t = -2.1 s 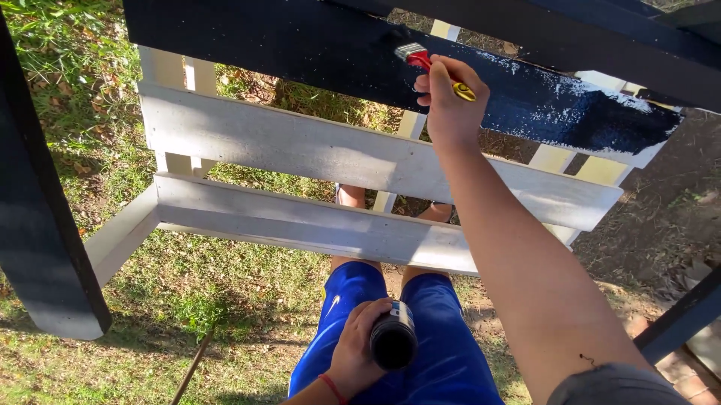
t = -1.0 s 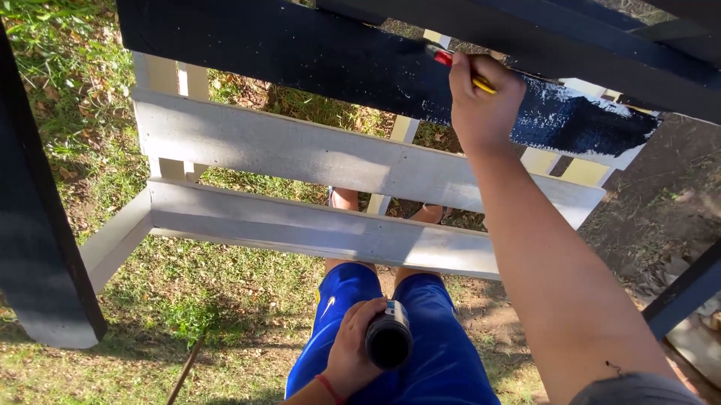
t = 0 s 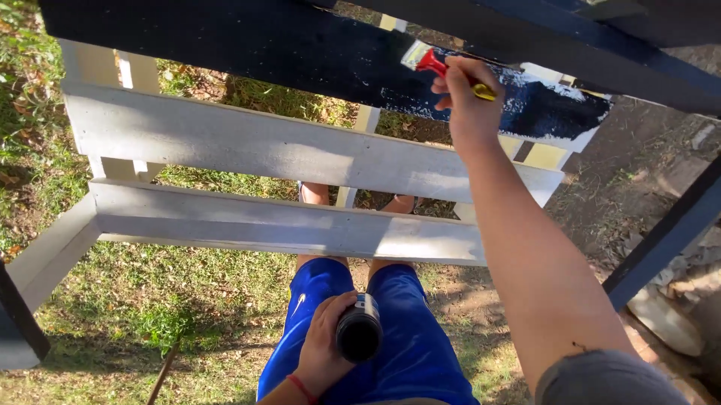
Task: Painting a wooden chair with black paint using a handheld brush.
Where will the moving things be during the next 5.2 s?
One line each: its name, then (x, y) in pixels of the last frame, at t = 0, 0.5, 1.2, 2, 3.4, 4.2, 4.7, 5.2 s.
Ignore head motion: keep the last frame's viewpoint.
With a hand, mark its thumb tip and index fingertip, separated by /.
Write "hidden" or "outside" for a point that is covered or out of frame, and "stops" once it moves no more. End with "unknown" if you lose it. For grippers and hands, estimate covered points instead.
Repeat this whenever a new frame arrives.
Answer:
red and yellow paintbrush: (434, 64) (475, 86) (496, 85) (468, 78) (518, 109) (502, 82) (521, 100) (547, 100)
black paint jar: (359, 328) (368, 328) (370, 327) (370, 329) (374, 328) (373, 326) (374, 326) (380, 328)
left hand: (370, 345)/(354, 299) (378, 343)/(364, 298) (381, 345)/(367, 298) (382, 345)/(367, 297) (386, 344)/(372, 298) (385, 343)/(372, 298) (386, 343)/(374, 298) (389, 344)/(380, 299)
right hand: (459, 69)/(452, 64) (487, 94)/(479, 99) (501, 81)/(498, 106) (480, 78)/(476, 80) (525, 113)/(520, 117) (517, 78)/(513, 90) (533, 105)/(523, 115) (554, 106)/(555, 119)

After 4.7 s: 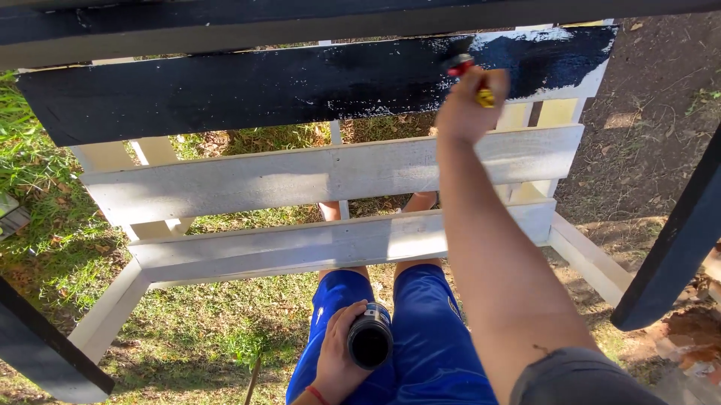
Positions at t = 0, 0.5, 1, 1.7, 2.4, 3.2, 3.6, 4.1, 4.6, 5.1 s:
red and yellow paintbrush: (465, 70) (506, 58) (454, 110) (428, 124) (376, 139) (372, 135) (370, 130) (385, 125) (380, 127) (394, 129)
right hand: (481, 71)/(472, 86) (517, 62)/(521, 76) (450, 126)/(451, 134) (420, 133)/(423, 142) (373, 190)/(367, 157) (374, 140)/(361, 149) (371, 139)/(360, 141) (385, 140)/(372, 145) (380, 133)/(372, 142) (394, 137)/(386, 146)

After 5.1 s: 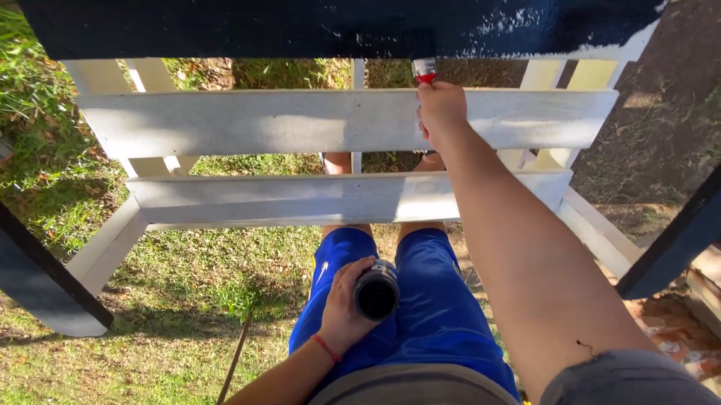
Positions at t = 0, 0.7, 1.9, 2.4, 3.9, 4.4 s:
red and yellow paintbrush: (426, 78) (367, 90) (435, 45) (435, 78) (578, 67) (590, 104)
black paint jar: (376, 291) (373, 296) (364, 294) (363, 294) (343, 284) (409, 272)
left hand: (392, 311)/(372, 265) (391, 314)/(369, 269) (383, 311)/(357, 266) (380, 310)/(355, 266) (363, 298)/(331, 260) (424, 286)/(402, 242)
right hand: (425, 87)/(415, 96) (377, 98)/(367, 107) (441, 60)/(448, 60) (443, 88)/(443, 92) (581, 87)/(599, 69) (570, 144)/(584, 110)

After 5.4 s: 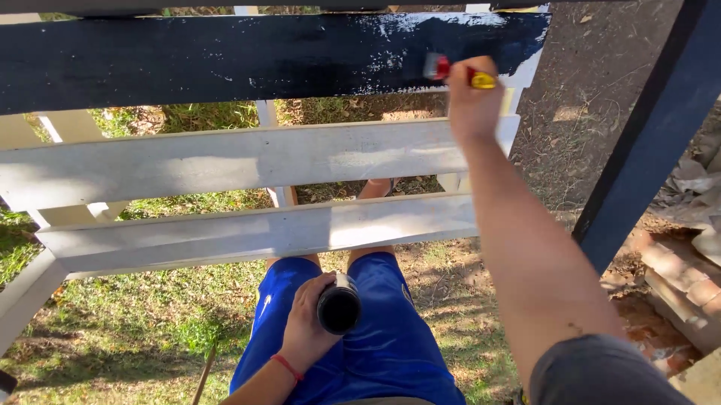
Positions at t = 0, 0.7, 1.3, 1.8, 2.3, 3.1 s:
red and yellow paintbrush: (447, 70) (411, 79) (402, 97) (504, 102) (418, 110) (466, 254)
black paint jar: (339, 305) (326, 305) (326, 306) (327, 307) (328, 305) (296, 352)
left hand: (350, 320)/(333, 280) (340, 322)/(321, 278) (339, 321)/(320, 278) (341, 325)/(323, 281) (348, 322)/(323, 279) (319, 358)/(283, 324)
right hand: (454, 69)/(451, 76) (408, 104)/(402, 94) (401, 109)/(393, 101) (491, 122)/(492, 108) (399, 125)/(403, 113) (474, 267)/(468, 253)

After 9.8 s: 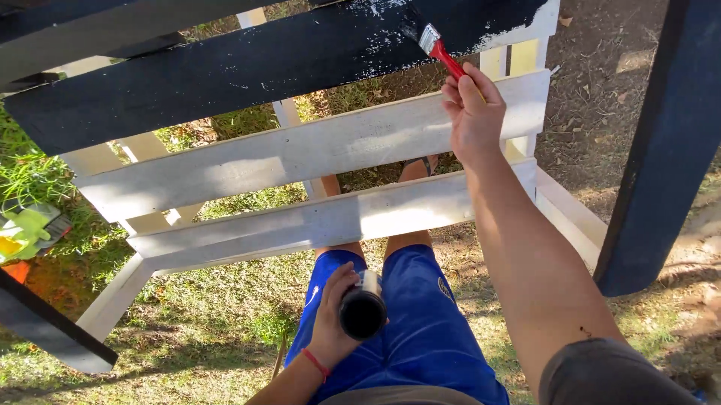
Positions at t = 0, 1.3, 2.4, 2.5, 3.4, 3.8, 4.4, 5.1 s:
red and yellow paintbrush: (442, 54) (428, 51) (410, 25) (422, 23) (427, 3) outside outside outside
black paint jar: (363, 307) (356, 293) (354, 293) (354, 293) (349, 291) stops
left hand: (385, 325)/(357, 280) (379, 312)/(351, 270) (378, 313)/(349, 270) (377, 312)/(348, 270) (372, 309)/(343, 269) stops
right hand: (463, 79)/(466, 66) (440, 61)/(438, 58) (415, 35)/(409, 26) (433, 31)/(427, 19) outside outside outside outside

